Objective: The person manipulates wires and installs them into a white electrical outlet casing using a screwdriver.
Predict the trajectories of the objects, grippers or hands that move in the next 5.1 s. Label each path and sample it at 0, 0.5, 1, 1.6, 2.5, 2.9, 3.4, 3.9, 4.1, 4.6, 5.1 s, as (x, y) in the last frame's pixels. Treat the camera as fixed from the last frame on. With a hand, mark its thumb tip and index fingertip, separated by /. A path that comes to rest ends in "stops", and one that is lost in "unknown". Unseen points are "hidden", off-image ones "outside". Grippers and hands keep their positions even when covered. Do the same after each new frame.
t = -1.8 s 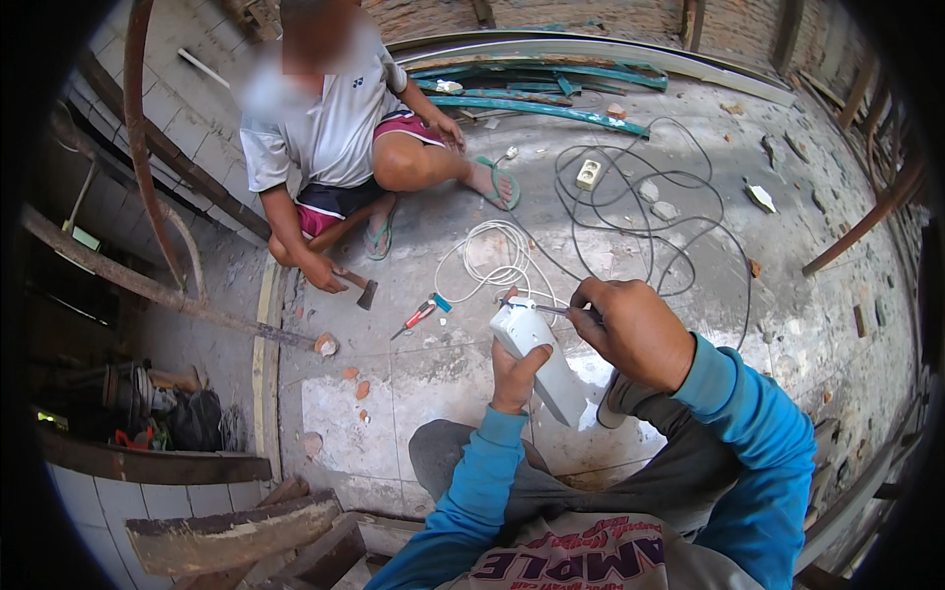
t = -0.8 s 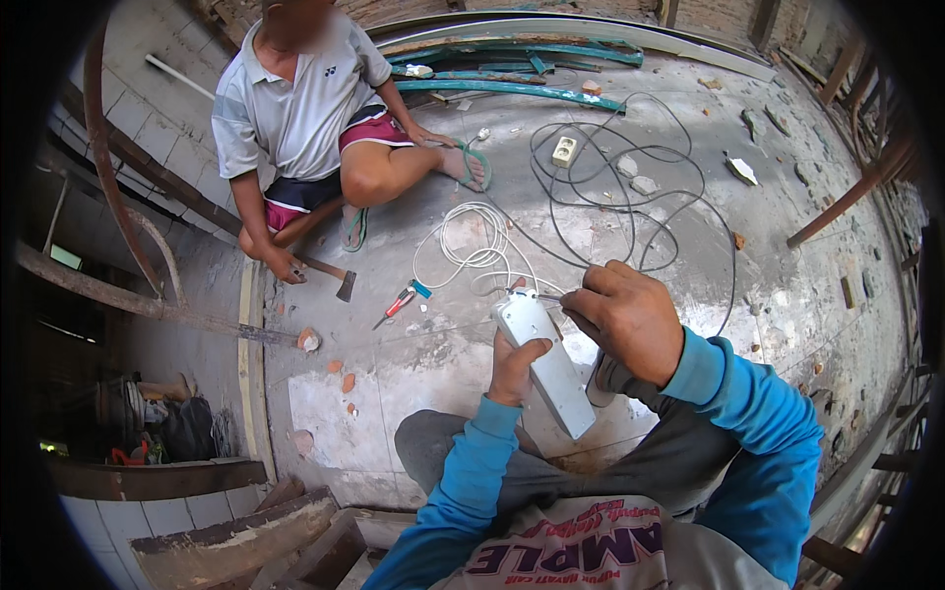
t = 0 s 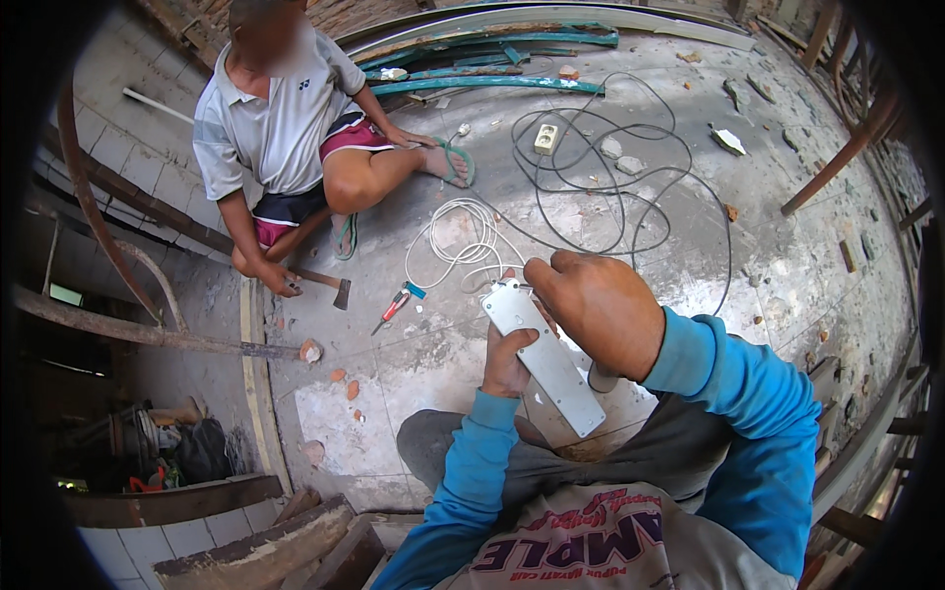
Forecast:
white power strip casing: (543, 358) (548, 357) (546, 358) (547, 356) (545, 352) (545, 355) (533, 346) (530, 346) (530, 344) (507, 330) (516, 333)
small purple-handled screwdriver: (529, 286) (526, 282) (540, 281) (535, 277) (537, 274) (531, 275) (566, 298) (558, 301) (551, 309) stops
left hand: (531, 335)/(527, 290) (542, 336)/(536, 284) (534, 333)/(528, 284) (534, 333)/(530, 283) (534, 328)/(515, 273) (533, 328)/(524, 278) (460, 306)/(486, 268) (446, 308)/(481, 268) (448, 311)/(477, 267) (489, 319)/(461, 278) (486, 309)/(470, 275)
right hand: (562, 310)/(547, 283) (543, 294)/(538, 268) (559, 289)/(553, 265) (538, 291)/(539, 264) (551, 290)/(542, 262) (548, 289)/(540, 262) (575, 304)/(579, 288) (563, 310)/(568, 294) (562, 318)/(570, 303) (556, 310)/(569, 312) (563, 323)/(561, 311)

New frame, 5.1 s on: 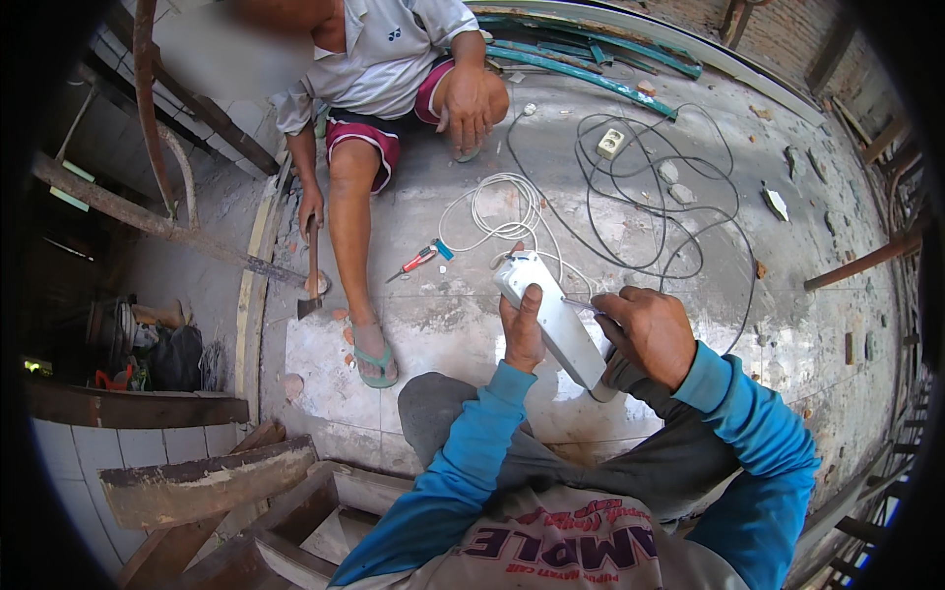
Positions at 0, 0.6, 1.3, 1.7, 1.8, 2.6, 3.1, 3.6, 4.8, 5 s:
left hand: (534, 288)/(518, 251) (550, 299)/(525, 254) (556, 289)/(530, 252) (559, 294)/(533, 251) (555, 292)/(530, 251) (549, 285)/(528, 249) (555, 285)/(538, 250) (545, 284)/(524, 250) (533, 287)/(514, 252) (536, 288)/(517, 252)

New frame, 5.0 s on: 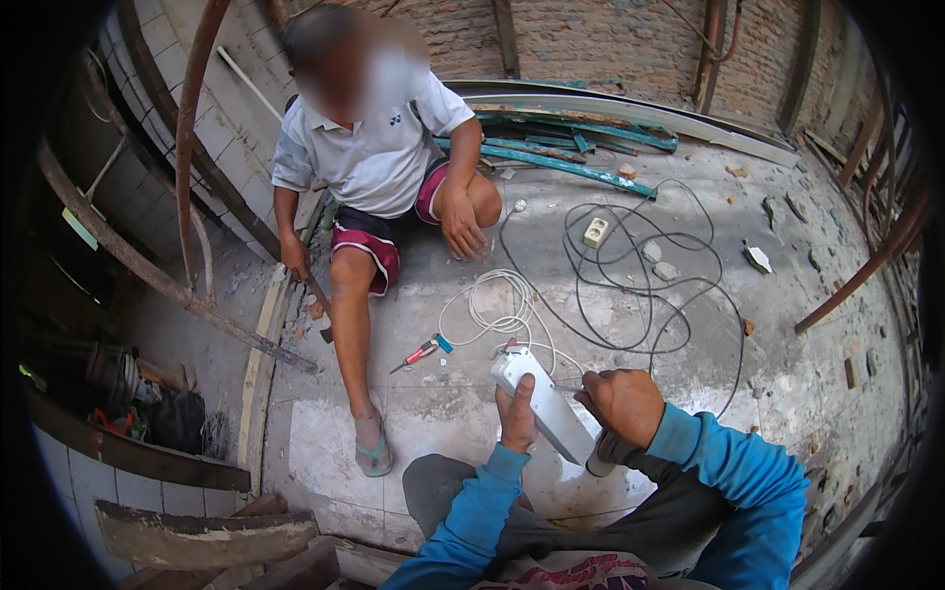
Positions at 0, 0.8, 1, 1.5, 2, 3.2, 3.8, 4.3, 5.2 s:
left hand: (527, 376)/(510, 344) (520, 372)/(508, 343) (524, 373)/(510, 343) (525, 372)/(512, 343) (527, 372)/(516, 343) (506, 369)/(525, 343) stops
right hand: (585, 400)/(595, 390) (584, 395)/(593, 386) (584, 397)/(592, 387) (584, 402)/(590, 390) (583, 397)/(597, 388) (584, 396)/(576, 373) stops

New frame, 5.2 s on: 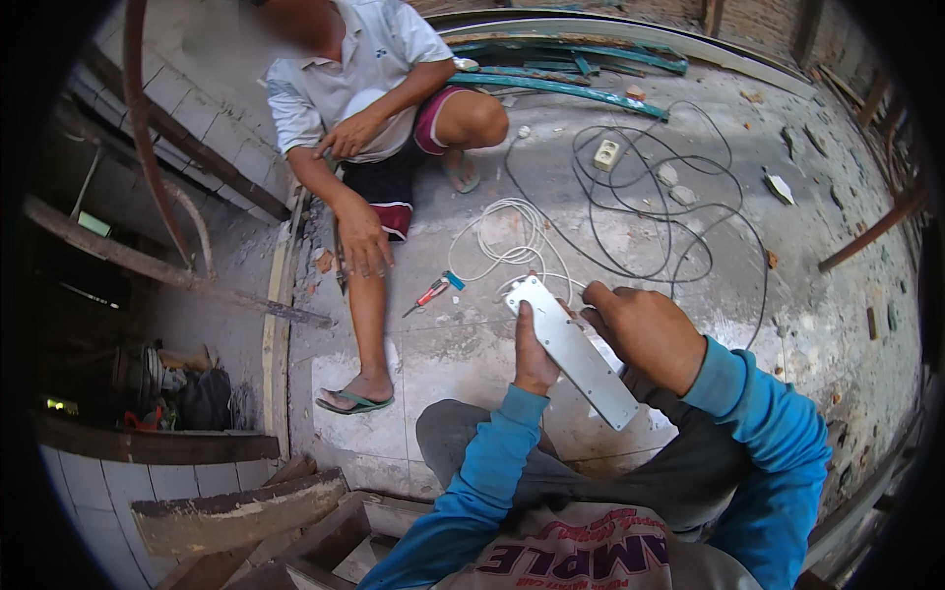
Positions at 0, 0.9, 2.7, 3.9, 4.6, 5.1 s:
white power strip casing: (570, 353) (580, 347) (572, 354) (572, 351) (565, 346) (551, 331)
small purple-handled screwdriver: (589, 323) (603, 317) (595, 326) (578, 343) stops
left hand: (518, 302)/(534, 276) (537, 297)/(547, 274) (515, 303)/(536, 276) (511, 303)/(531, 273) (540, 299)/(537, 277) (520, 307)/(517, 268)
right hand: (602, 326)/(595, 303) (615, 318)/(609, 303) (598, 328)/(597, 295) (589, 352)/(588, 334) (593, 361)/(598, 352) (584, 359)/(586, 346)

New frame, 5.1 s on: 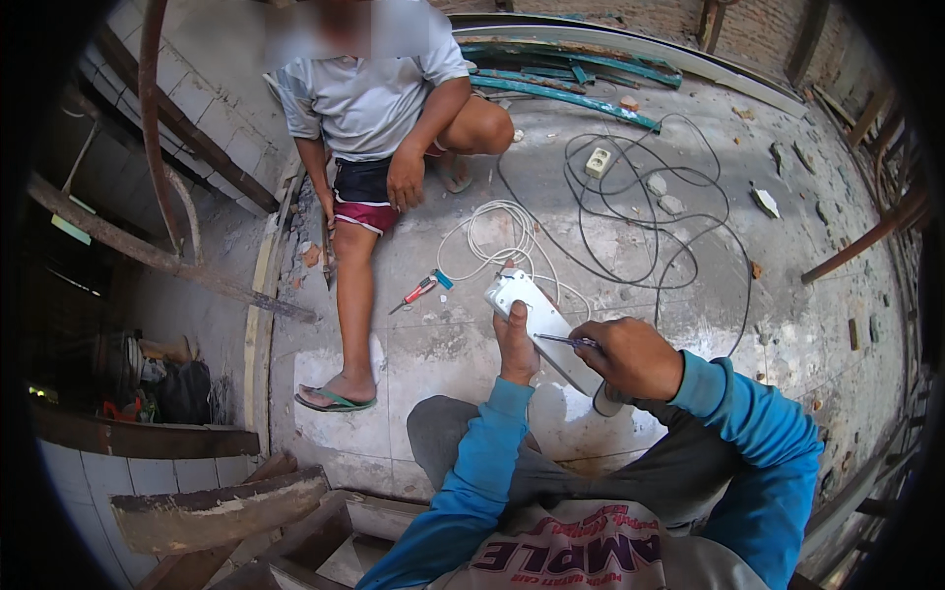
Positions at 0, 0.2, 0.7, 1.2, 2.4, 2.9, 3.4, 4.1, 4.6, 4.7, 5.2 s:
white power strip casing: (543, 330) (547, 337) (550, 337) (540, 329) (556, 342) (557, 345) (557, 341) (550, 345) stops
small purple-handled screwdriver: (573, 342) (566, 342) (563, 347) (565, 343) (575, 336) (574, 334) (573, 334) (556, 333) stops
left hand: (515, 305)/(510, 268) (496, 302)/(505, 267) (507, 306)/(504, 268) (529, 303)/(506, 272) (537, 295)/(531, 276) (525, 291)/(533, 286) (529, 293)/(535, 285) (503, 294)/(533, 285) (503, 293)/(524, 274) stops
right hand: (578, 357)/(580, 345) (583, 357)/(585, 344) (578, 362)/(586, 355) (580, 357)/(582, 347) (577, 344)/(589, 331) (578, 341)/(587, 326) (571, 340)/(586, 326) (569, 339)/(573, 327) (560, 334)/(563, 311) stops

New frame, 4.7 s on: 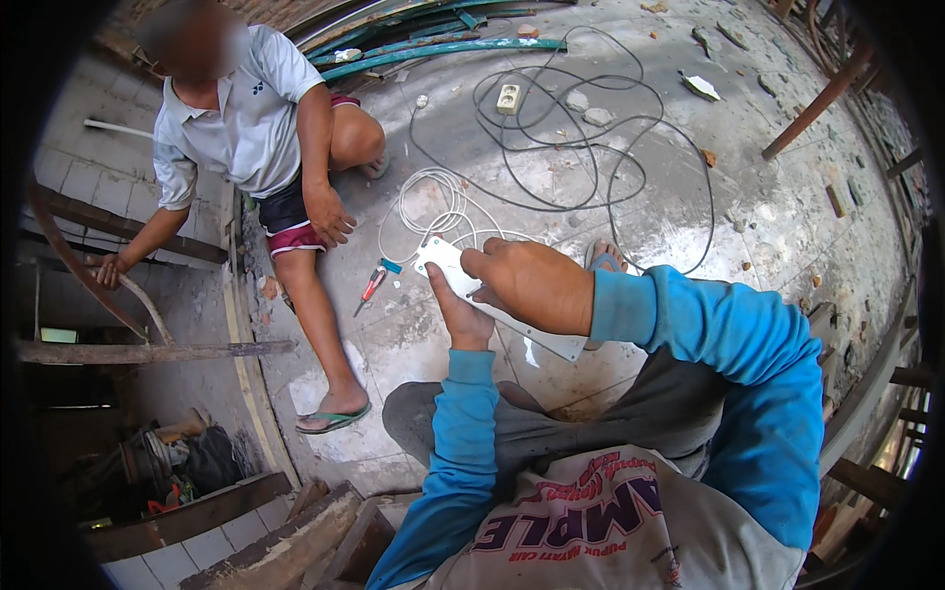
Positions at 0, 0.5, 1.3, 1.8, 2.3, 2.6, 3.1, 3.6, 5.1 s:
left hand: (425, 267)/(445, 240) (428, 266)/(445, 238) (428, 264)/(447, 235) (426, 267)/(448, 236) (425, 265)/(447, 234) (426, 266)/(449, 236) (426, 266)/(449, 233) (430, 264)/(455, 238) (444, 257)/(477, 244)
right hand: (484, 292)/(480, 270) (481, 293)/(472, 267) (487, 300)/(457, 277) (495, 290)/(484, 270) (494, 295)/(484, 275) (498, 292)/(487, 273) (476, 298)/(468, 275) (493, 296)/(484, 276) (507, 293)/(495, 277)

